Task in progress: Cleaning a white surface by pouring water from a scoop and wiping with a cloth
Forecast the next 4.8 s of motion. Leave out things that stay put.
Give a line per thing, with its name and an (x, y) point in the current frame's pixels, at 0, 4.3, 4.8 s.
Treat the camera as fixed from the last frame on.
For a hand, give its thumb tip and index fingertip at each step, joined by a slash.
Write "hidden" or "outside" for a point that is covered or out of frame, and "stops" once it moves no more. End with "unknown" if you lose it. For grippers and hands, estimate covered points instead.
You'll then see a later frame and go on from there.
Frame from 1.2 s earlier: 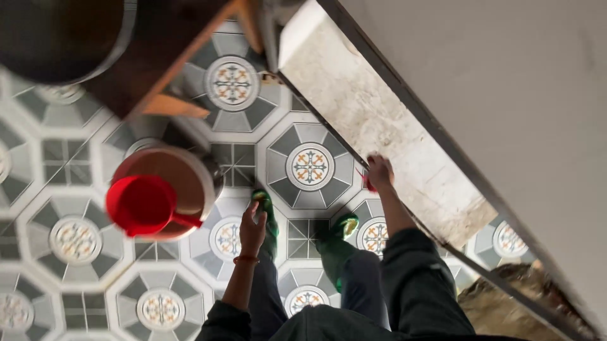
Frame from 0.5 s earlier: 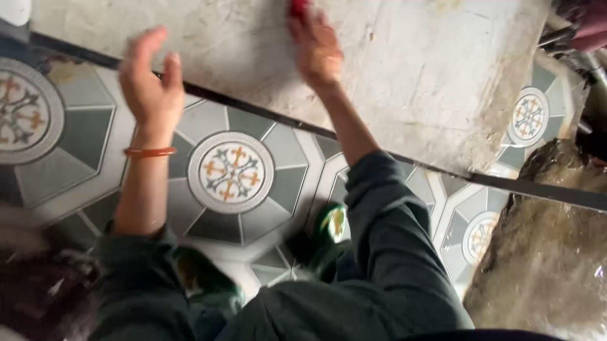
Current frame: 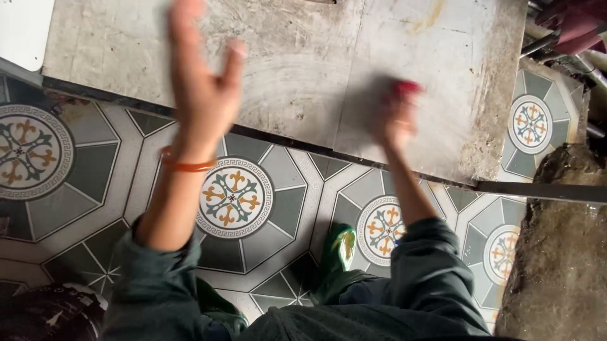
red mesh cloth: (402, 93) (379, 59) (426, 64)
right hand: (407, 114)/(407, 95) (374, 87)/(381, 63) (405, 85)/(416, 64)

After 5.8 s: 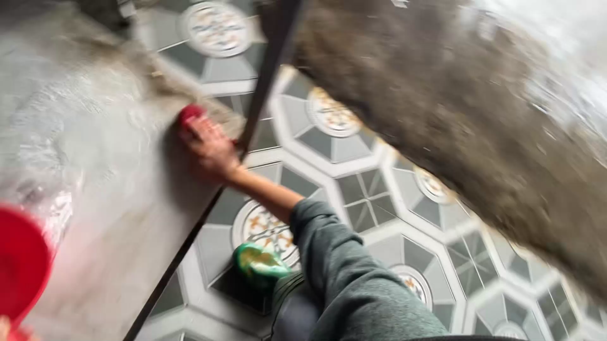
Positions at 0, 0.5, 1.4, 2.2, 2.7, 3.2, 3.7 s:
red plastic scoop: hidden (31, 260) outside outside outside outside outside
red mesh cloth: (193, 119) (103, 153) (119, 46) (55, 124) (203, 92) (212, 88) (164, 162)
right hand: (191, 156)/(176, 134) (128, 181)/(109, 158) (121, 80)/(109, 72) (76, 146)/(49, 131) (198, 119)/(191, 94) (211, 94)/(216, 76) (185, 192)/(168, 180)

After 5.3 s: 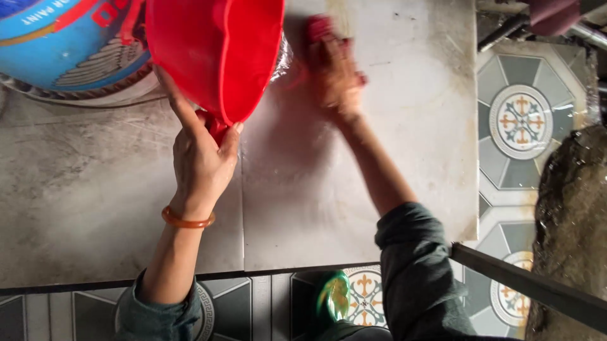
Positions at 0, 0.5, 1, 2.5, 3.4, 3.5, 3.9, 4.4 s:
red plastic scoop: (216, 55) (159, 57) (144, 56) (255, 63) (229, 70) (230, 68) (230, 68) (217, 98)
red mesh cloth: (325, 36) (341, 77) (391, 12) (458, 94) (481, 33) (481, 34) (479, 42) (480, 177)
left hand: (228, 127)/(158, 73) (189, 130)/(80, 77) (179, 134)/(77, 90) (238, 133)/(216, 115) (237, 141)/(183, 88) (237, 141)/(182, 89) (234, 157)/(178, 106) (222, 192)/(141, 138)
right hand: (323, 63)/(323, 39) (336, 108)/(335, 85) (386, 31)/(395, 3) (433, 119)/(441, 97) (456, 12)/(455, 14) (453, 13)/(453, 17) (470, 68)/(477, 37) (463, 199)/(480, 177)

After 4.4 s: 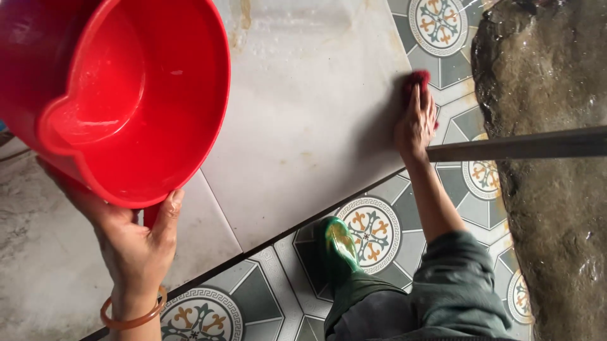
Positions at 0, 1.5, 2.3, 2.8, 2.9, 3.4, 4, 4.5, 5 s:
red plastic scoop: (123, 95) (205, 104) (148, 73) (112, 74) (117, 74) (142, 68) (131, 110) (114, 146) (25, 242)
red mesh cloth: (417, 85) (314, 35) outside outside outside outside (402, 72) (371, 146) (402, 70)
left hand: (178, 190)/(58, 165) (202, 145)/(179, 121) (195, 144)/(126, 115) (177, 140)/(122, 122) (180, 139)/(129, 122) (191, 147)/(128, 121) (178, 202)/(110, 186) (161, 229)/(71, 221) (84, 319)/(5, 326)
right hand: (411, 112)/(417, 86) (295, 71)/(298, 40) (175, 26)/outside outside outside outside (390, 99)/(401, 75) (346, 171)/(355, 149) (387, 87)/(393, 68)

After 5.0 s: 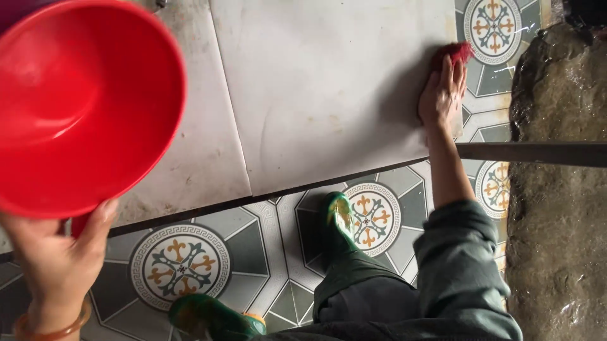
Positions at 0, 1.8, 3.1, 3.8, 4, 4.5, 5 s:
red plastic scoop: (81, 106) outside outside outside outside outside outside
red mesh cloth: (453, 57) outside outside (103, 68) (102, 81) (65, 150) (16, 184)
left hand: (114, 197)/(50, 175) (70, 268)/outside outside outside outside outside outside
right hand: (434, 71)/(445, 53) outside (19, 185)/outside (122, 92)/(99, 59) (112, 108)/(98, 75) (100, 174)/(58, 153) (65, 213)/(16, 198)

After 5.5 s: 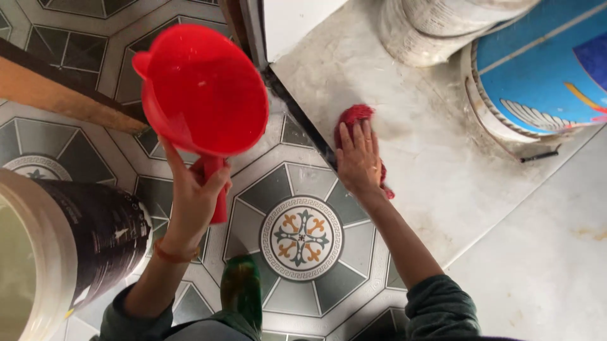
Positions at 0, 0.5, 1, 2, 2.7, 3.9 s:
red plastic scoop: (204, 93) (188, 102) (191, 87) (233, 98) (283, 125) (179, 93)
red mesh cloth: (356, 123) (325, 34) (333, 101) (416, 144) (421, 207) (294, 71)
left hand: (229, 165)/(161, 120) (207, 165)/(155, 130) (211, 155)/(162, 122) (235, 162)/(190, 123) (263, 204)/(238, 144) (205, 170)/(147, 135)
right hand: (336, 151)/(341, 124) (310, 62)/(319, 39) (320, 127)/(320, 109) (397, 160)/(408, 140) (395, 230)/(405, 207) (281, 94)/(279, 71)

